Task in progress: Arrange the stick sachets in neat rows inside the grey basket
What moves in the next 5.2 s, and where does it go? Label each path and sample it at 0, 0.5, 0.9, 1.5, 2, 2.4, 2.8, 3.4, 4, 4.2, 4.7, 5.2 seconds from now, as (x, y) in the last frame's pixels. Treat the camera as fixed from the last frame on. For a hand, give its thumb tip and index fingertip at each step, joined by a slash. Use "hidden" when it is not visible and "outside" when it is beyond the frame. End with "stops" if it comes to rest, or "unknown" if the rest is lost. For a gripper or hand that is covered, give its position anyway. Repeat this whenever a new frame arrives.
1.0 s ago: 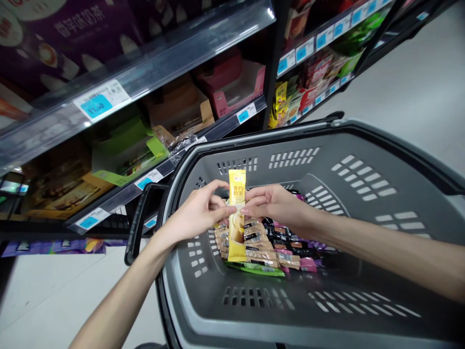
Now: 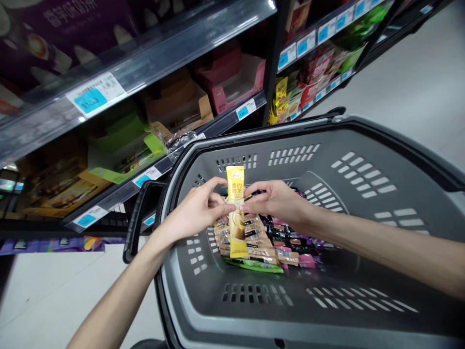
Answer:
yellow milk tea stick sachet: (237, 212) (233, 201) (234, 205) (236, 201) (237, 212) (238, 211) (231, 205) (240, 201) (239, 200) (239, 201) (239, 203) (243, 206)
left hand: (236, 206)/(233, 190) (236, 207)/(225, 189) (236, 207)/(224, 190) (240, 206)/(234, 202) (235, 212)/(236, 185) (236, 209)/(237, 185) (231, 201)/(238, 185) (230, 202)/(236, 195) (227, 200)/(231, 201) (226, 199)/(230, 202) (225, 201)/(229, 205) (229, 204)/(236, 206)
right hand: (239, 212)/(243, 199) (236, 205)/(239, 197) (237, 210)/(228, 196) (239, 205)/(232, 189) (234, 218)/(244, 212) (232, 217)/(244, 212) (234, 209)/(233, 209) (238, 205)/(237, 205) (236, 208)/(238, 204) (236, 208)/(237, 204) (235, 212)/(231, 214) (233, 217)/(231, 212)

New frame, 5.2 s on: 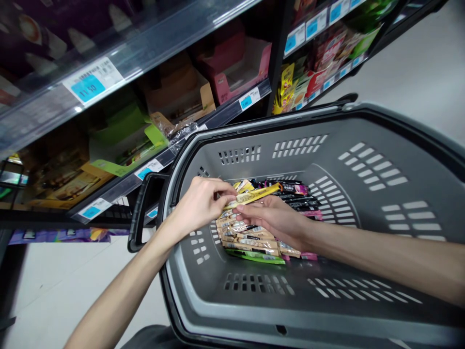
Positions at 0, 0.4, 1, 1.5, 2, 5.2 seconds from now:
left hand: (231, 196)/(238, 198) (234, 198)/(238, 200) (234, 198)/(233, 204) (237, 199)/(239, 204) (233, 202)/(234, 197) (92, 170)/(97, 172)
right hand: (236, 208)/(234, 204) (236, 209)/(234, 206) (235, 208)/(232, 206) (239, 201)/(235, 202) (237, 204)/(236, 203) (241, 179)/(236, 183)

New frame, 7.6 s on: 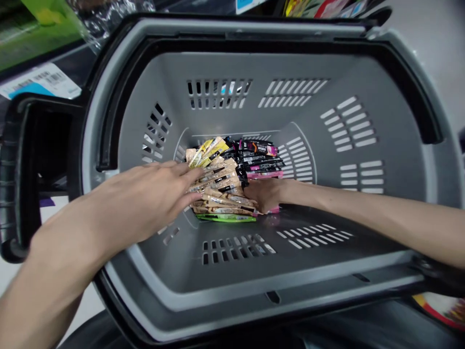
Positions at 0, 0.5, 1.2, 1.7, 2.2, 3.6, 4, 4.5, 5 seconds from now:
beige milk tea stick sachet: hidden hidden (188, 128) (182, 167) (169, 154) (188, 158) (187, 165) (189, 171) (188, 164)
beige milk tea stick sachet: hidden (226, 191) (208, 130) (226, 172) (230, 167) (245, 150) (242, 153) (241, 149) (244, 146)
right hand: (264, 211)/(255, 204) (242, 191)/(257, 194) (290, 41)/(244, 123) (241, 113)/(219, 137) (242, 107)/(224, 143) (236, 132)/(242, 132) (235, 131)/(231, 134) stops

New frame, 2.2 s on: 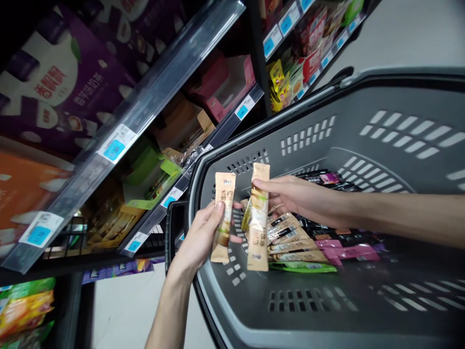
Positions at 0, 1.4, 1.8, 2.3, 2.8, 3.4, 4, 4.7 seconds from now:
beige milk tea stick sachet: (223, 217) (233, 217) (234, 221) (236, 224) (235, 220) (204, 227) (212, 225) (220, 241)
beige milk tea stick sachet: (259, 217) (268, 202) (267, 204) (268, 200) (270, 198) (267, 203) (264, 207) (257, 205)
left hand: (227, 202)/(240, 207) (240, 212)/(227, 194) (242, 216)/(229, 201) (243, 222)/(227, 210) (239, 214)/(232, 205) (207, 196)/(212, 188) (214, 198)/(221, 193) (255, 235)/(239, 209)
right hand: (252, 183)/(251, 202) (256, 194)/(263, 190) (256, 193)/(257, 194) (258, 193)/(260, 192) (258, 192)/(260, 191) (256, 192)/(256, 195) (255, 201)/(257, 197) (249, 204)/(250, 198)

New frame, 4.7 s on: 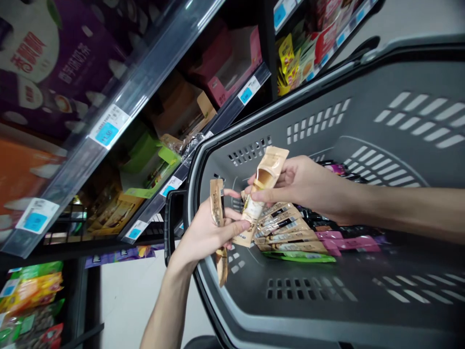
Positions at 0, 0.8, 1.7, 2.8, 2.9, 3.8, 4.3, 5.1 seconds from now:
beige milk tea stick sachet: (219, 231) (208, 217) (218, 219) (213, 218) (212, 217) (215, 225) (206, 224) (224, 218)
beige milk tea stick sachet: (259, 195) (275, 170) (262, 186) (267, 197) (271, 196) (260, 158) (290, 193) (274, 227)
left hand: (256, 226)/(239, 199) (235, 199)/(227, 200) (252, 222)/(240, 215) (241, 204)/(232, 212) (241, 205)/(232, 214) (219, 189)/(225, 196) (200, 191)/(209, 188) (243, 213)/(227, 191)
right hand: (252, 193)/(253, 187) (256, 189)/(248, 176) (254, 196)/(247, 193) (292, 214)/(294, 206) (313, 211)/(297, 196) (275, 142)/(271, 142) (253, 179)/(262, 186) (248, 204)/(250, 209)

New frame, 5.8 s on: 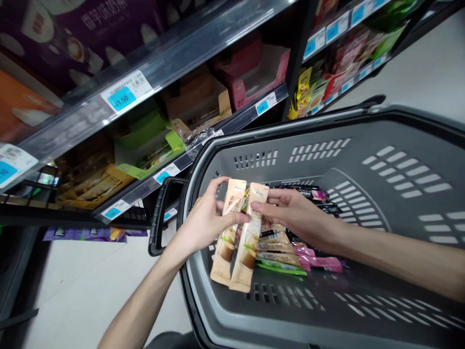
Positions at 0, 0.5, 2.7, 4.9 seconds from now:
beige milk tea stick sachet: (228, 231) (231, 235) (229, 199) hidden
beige milk tea stick sachet: (249, 237) (246, 241) (260, 240) (264, 168)
left hand: (249, 218)/(236, 186) (254, 223)/(254, 198) (251, 206)/(238, 186) (210, 122)/(204, 116)
right hand: (250, 206)/(243, 203) (250, 218)/(244, 203) (242, 235)/(237, 235) (264, 176)/(257, 189)

